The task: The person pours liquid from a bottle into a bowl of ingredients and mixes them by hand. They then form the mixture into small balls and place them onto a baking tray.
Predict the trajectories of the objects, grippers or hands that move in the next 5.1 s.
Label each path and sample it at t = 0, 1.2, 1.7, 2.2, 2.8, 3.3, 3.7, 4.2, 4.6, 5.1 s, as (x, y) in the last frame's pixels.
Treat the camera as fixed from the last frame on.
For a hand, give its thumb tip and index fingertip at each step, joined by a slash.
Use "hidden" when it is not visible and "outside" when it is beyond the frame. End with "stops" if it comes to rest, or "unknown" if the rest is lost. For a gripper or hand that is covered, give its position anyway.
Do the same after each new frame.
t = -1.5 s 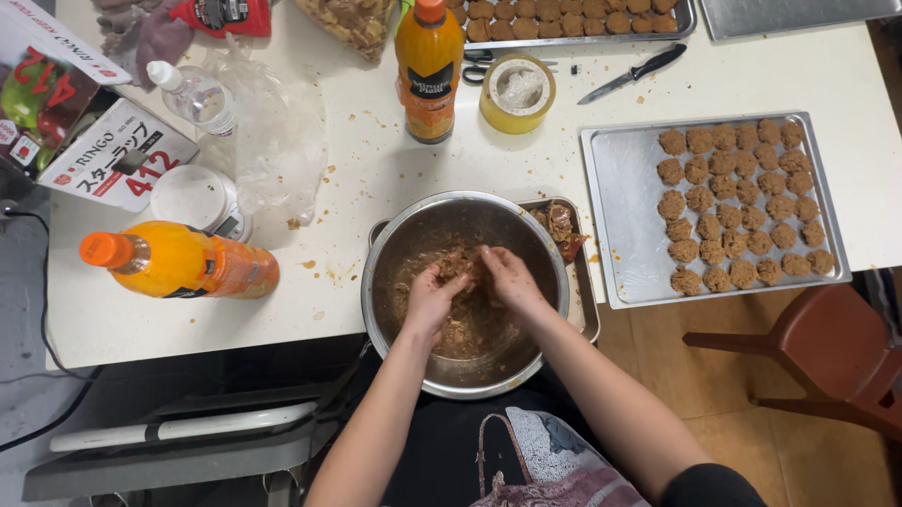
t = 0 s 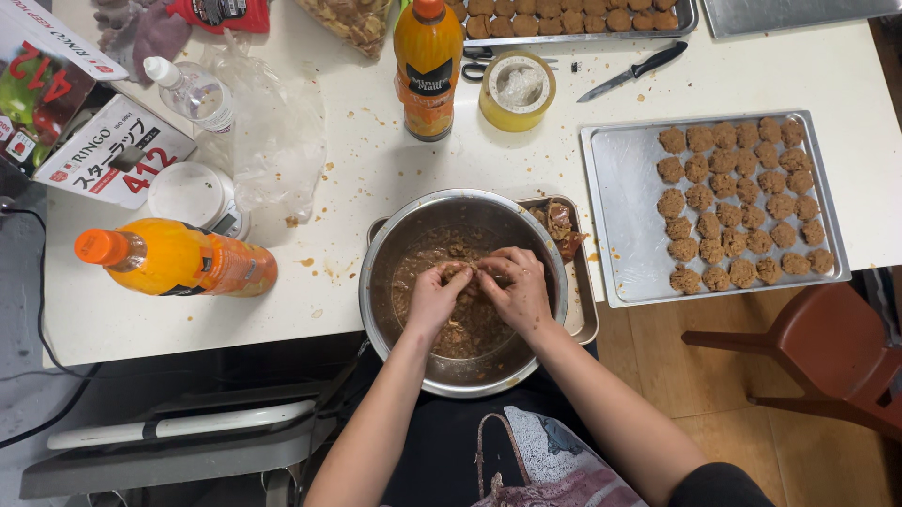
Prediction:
brown lump of food mixture: hidden hidden (461, 272) (447, 272) (451, 273) (444, 291) (447, 314) (452, 291) (460, 298) (479, 283)
left hand: (468, 271)/(474, 270) (467, 275)/(470, 275) (448, 265)/(445, 254) (428, 251)/(439, 248) (435, 255)/(446, 252) (429, 250)/(428, 243) (412, 251)/(419, 242) (427, 251)/(459, 253) (434, 249)/(457, 265) (467, 251)/(483, 272)
right hand: (481, 277)/(479, 264) (574, 230)/(546, 229) (463, 287)/(473, 251) (457, 284)/(457, 279) (466, 279)/(474, 281) (444, 325)/(462, 290) (430, 322)/(441, 329) (462, 307)/(451, 275) (486, 261)/(480, 246) (492, 257)/(465, 260)

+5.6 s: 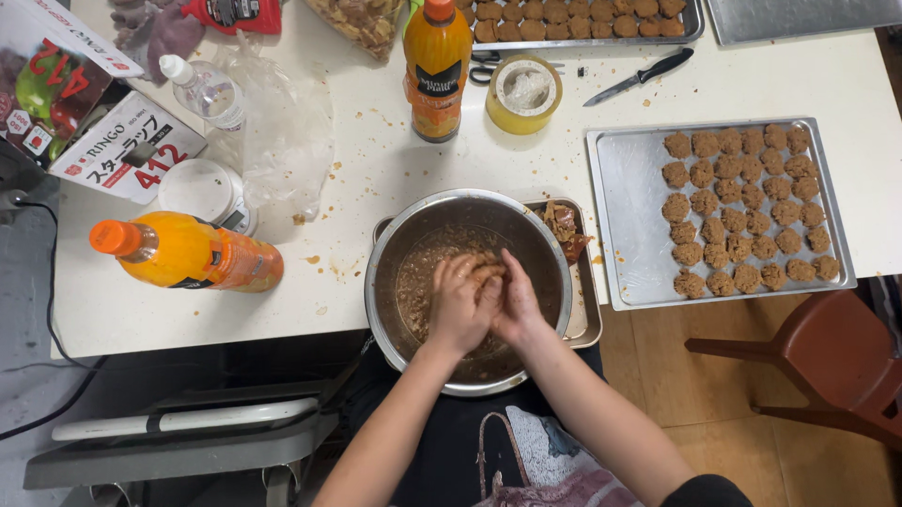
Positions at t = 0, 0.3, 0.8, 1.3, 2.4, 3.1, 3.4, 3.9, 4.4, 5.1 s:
brown lump of food mixture: (489, 276) (493, 288) (478, 287) (462, 280) (466, 292) (499, 288) (495, 286) (482, 285) (476, 283) (457, 288)
left hand: (495, 279)/(491, 271) (443, 256)/(466, 260) (453, 255)/(476, 259) (438, 246)/(471, 247) (439, 243)/(457, 279) (482, 267)/(496, 281) (457, 253)/(481, 259) (453, 257)/(474, 249) (453, 260)/(488, 267) (425, 242)/(452, 262)
right hand: (511, 250)/(479, 259) (496, 245)/(497, 275) (493, 236)/(490, 272) (468, 275)/(462, 265) (507, 266)/(478, 262) (516, 255)/(486, 269) (501, 244)/(491, 266) (507, 243)/(494, 282) (497, 248)/(489, 286) (504, 313)/(489, 241)

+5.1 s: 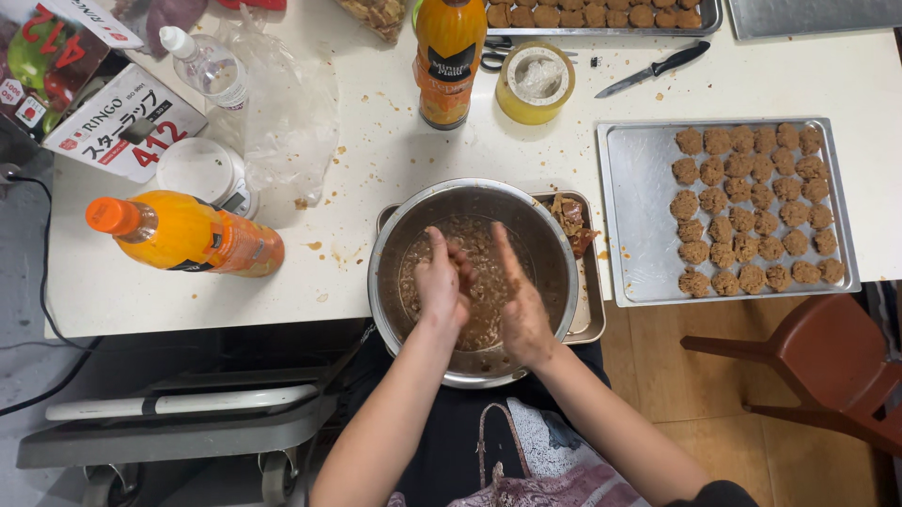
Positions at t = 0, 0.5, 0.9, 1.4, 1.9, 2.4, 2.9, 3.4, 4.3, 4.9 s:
brown lump of food mixture: (461, 279) (467, 287) (485, 284) (500, 290) (488, 286) (482, 296) (490, 285) (477, 289) (471, 296) (503, 312)
left hand: (430, 231)/(457, 253) (442, 242)/(456, 276) (462, 250)/(492, 260) (464, 251)/(466, 226) (460, 253)/(496, 249) (457, 237)/(502, 238) (486, 253)/(496, 231) (429, 240)/(482, 219) (414, 235)/(489, 210) (499, 243)/(477, 213)
right hand: (513, 308)/(498, 232) (508, 259)/(493, 234) (520, 246)/(477, 249) (502, 248)/(490, 267) (498, 252)/(483, 281) (490, 330)/(472, 259) (497, 292)/(488, 220) (466, 266)/(458, 253) (549, 288)/(506, 213) (512, 277)/(474, 273)

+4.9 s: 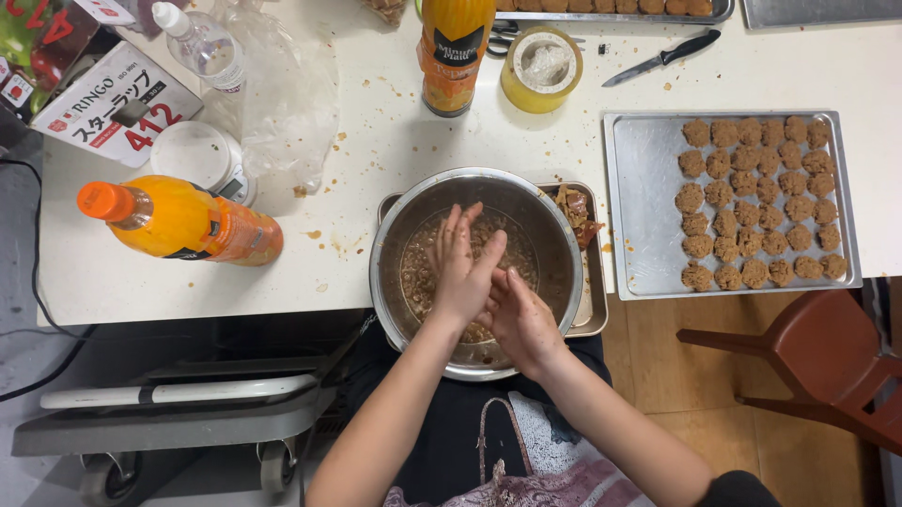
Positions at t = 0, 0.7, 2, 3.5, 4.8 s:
brown lump of food mixture: (502, 306) (474, 278) (484, 280) (463, 282) (503, 274)
left hand: (500, 235)/(477, 205) (440, 241)/(485, 236) (452, 233)/(515, 238) (436, 234)/(454, 267) (481, 247)/(504, 238)
right hand: (512, 270)/(473, 266) (485, 304)/(478, 266) (505, 279)/(507, 267) (504, 261)/(499, 248) (527, 226)/(515, 272)

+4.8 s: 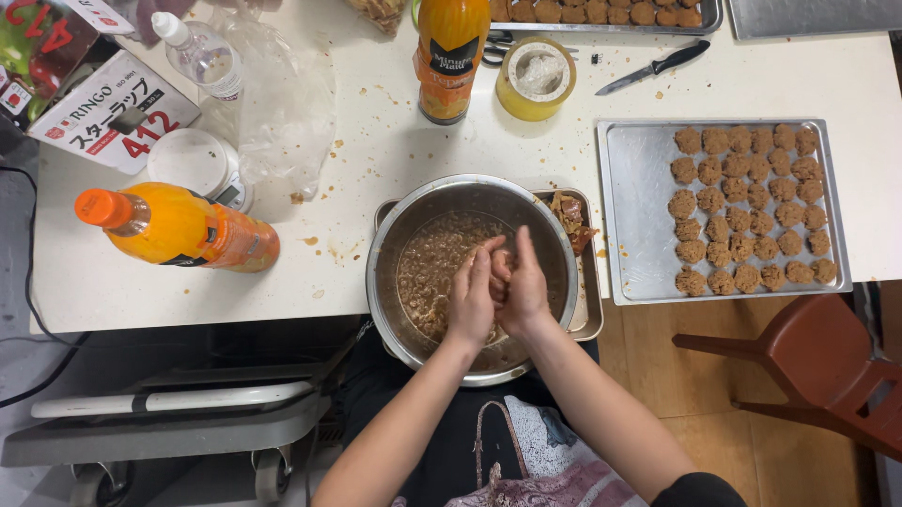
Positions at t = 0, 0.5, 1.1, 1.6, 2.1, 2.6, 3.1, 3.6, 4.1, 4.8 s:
brown lump of food mixture: (502, 277) (479, 281) (470, 270) (472, 277) (473, 283) (473, 285) (516, 280) (510, 279) (507, 273) (473, 287)
left hand: (480, 251)/(503, 242) (453, 238)/(492, 234) (439, 230)/(470, 250) (475, 220)/(487, 239) (478, 251)/(474, 230) (431, 235)/(471, 216) (455, 239)/(453, 228) (483, 245)/(481, 227) (471, 237)/(489, 232) (445, 228)/(501, 226)
right hand: (525, 230)/(514, 275) (489, 260)/(476, 274) (464, 300)/(479, 235) (482, 317)/(473, 286) (514, 251)/(508, 220) (470, 264)/(459, 248) (520, 227)/(516, 251) (511, 225)/(514, 257) (520, 222)/(516, 265) (474, 319)/(468, 266)

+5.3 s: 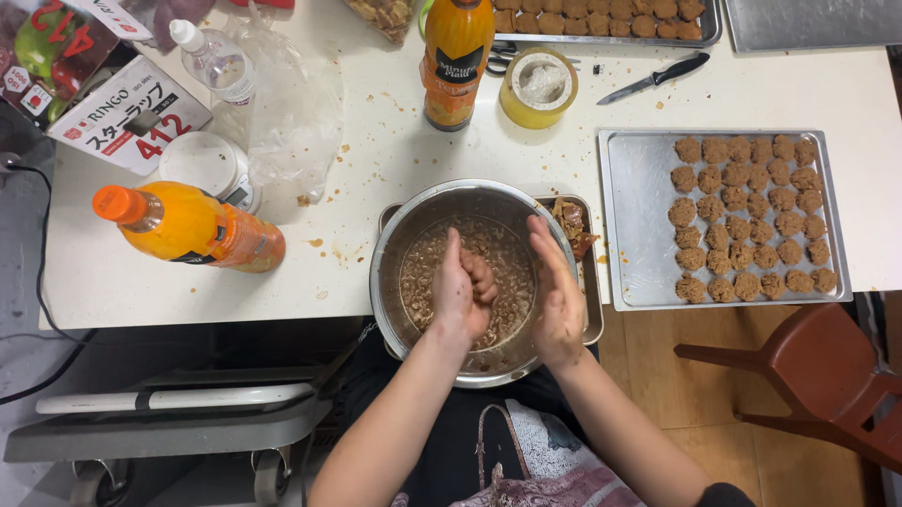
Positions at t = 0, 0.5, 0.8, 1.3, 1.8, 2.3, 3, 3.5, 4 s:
brown lump of food mixture: (472, 283) (482, 266) (511, 279) (510, 270) (515, 275) (485, 283) (459, 279) (478, 281) (494, 275)
left hand: (447, 230)/(465, 262) (447, 234)/(473, 252) (517, 268)/(522, 247) (496, 254)/(499, 239) (495, 251)/(505, 245) (463, 227)/(509, 225) (437, 228)/(456, 260) (466, 233)/(479, 262) (485, 241)/(509, 214)
right hand: (558, 292)/(536, 234) (528, 260)/(502, 241) (536, 243)/(495, 243) (520, 232)/(503, 246) (529, 227)/(534, 269) (474, 301)/(479, 261) (524, 300)/(512, 218) (518, 271)/(496, 222) (503, 280)/(472, 222)

